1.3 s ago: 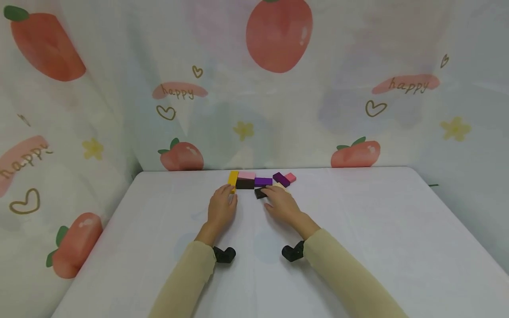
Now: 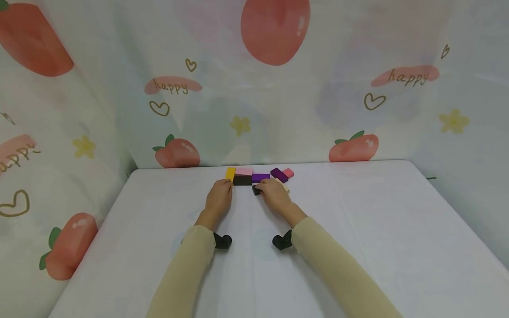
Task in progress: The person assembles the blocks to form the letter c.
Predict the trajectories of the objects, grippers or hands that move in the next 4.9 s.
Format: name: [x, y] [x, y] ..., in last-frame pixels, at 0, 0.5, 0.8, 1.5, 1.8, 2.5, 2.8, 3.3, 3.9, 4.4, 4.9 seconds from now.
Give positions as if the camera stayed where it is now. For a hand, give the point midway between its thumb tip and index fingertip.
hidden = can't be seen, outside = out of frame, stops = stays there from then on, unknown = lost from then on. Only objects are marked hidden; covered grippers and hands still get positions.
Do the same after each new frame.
long yellow block: [230, 178] [228, 182] [228, 185] [227, 194] [229, 199] [231, 208] [234, 212] [235, 215] [236, 222] [238, 226] [239, 226]
dark brown block: [258, 189] [258, 191] [259, 192] [259, 196] [259, 198] [259, 202] [259, 205] [259, 207] [259, 210] stops
left hand: [242, 185] [240, 191] [240, 194] [239, 206] [240, 211] [242, 222] [244, 226] [245, 229] [246, 235] [248, 240] [251, 239]
right hand: [268, 189] [268, 192] [268, 193] [269, 196] [269, 198] [269, 203] [268, 205] [268, 207] [268, 211] stops

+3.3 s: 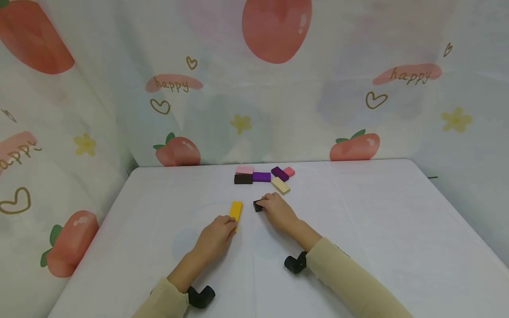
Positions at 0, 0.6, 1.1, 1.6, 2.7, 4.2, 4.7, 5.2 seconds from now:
long yellow block: [235, 214] [236, 220] [238, 224] [239, 225] [241, 227] hidden [240, 227] [240, 227]
left hand: [245, 228] [246, 234] [249, 238] [251, 238] [251, 229] unknown

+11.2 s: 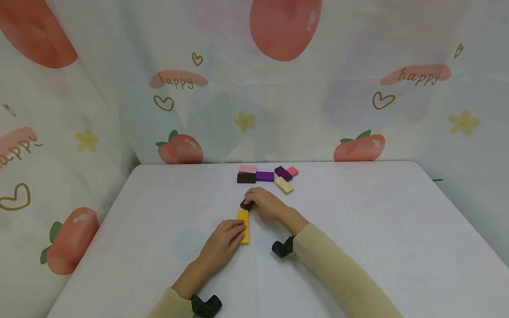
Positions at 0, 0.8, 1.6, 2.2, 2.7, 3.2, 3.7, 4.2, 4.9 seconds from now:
right hand: [258, 204] [259, 205] [258, 205] [258, 205] [262, 203] [272, 196] [285, 189] [290, 187] [290, 190]

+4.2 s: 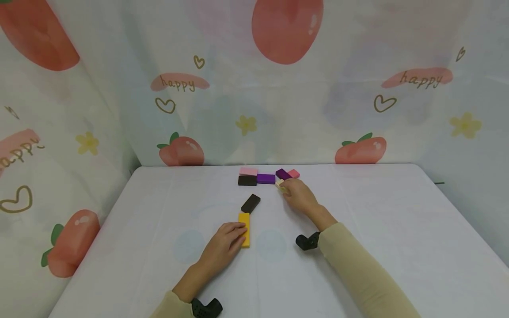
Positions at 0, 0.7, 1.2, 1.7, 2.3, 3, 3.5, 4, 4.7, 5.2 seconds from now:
cream block: [282, 185] [282, 187] [281, 192] [280, 198] [277, 208] [273, 218] [272, 226] [267, 236] [260, 250] [254, 257]
right hand: [291, 190] [292, 193] [292, 197] [291, 206] [289, 216] [286, 226] [285, 235] [281, 245] [274, 259] [269, 266]

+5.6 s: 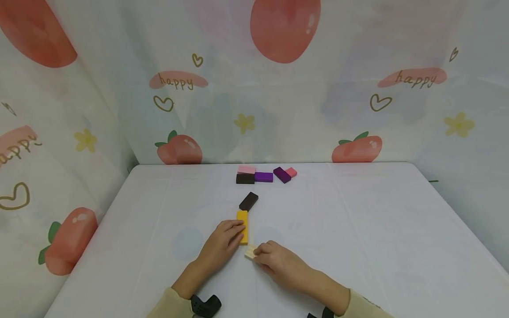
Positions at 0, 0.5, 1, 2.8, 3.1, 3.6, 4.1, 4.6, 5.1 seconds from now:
right hand: [266, 263] [265, 262] [263, 262] [258, 264] [258, 265] [257, 265] [257, 265] [256, 264] [260, 239]

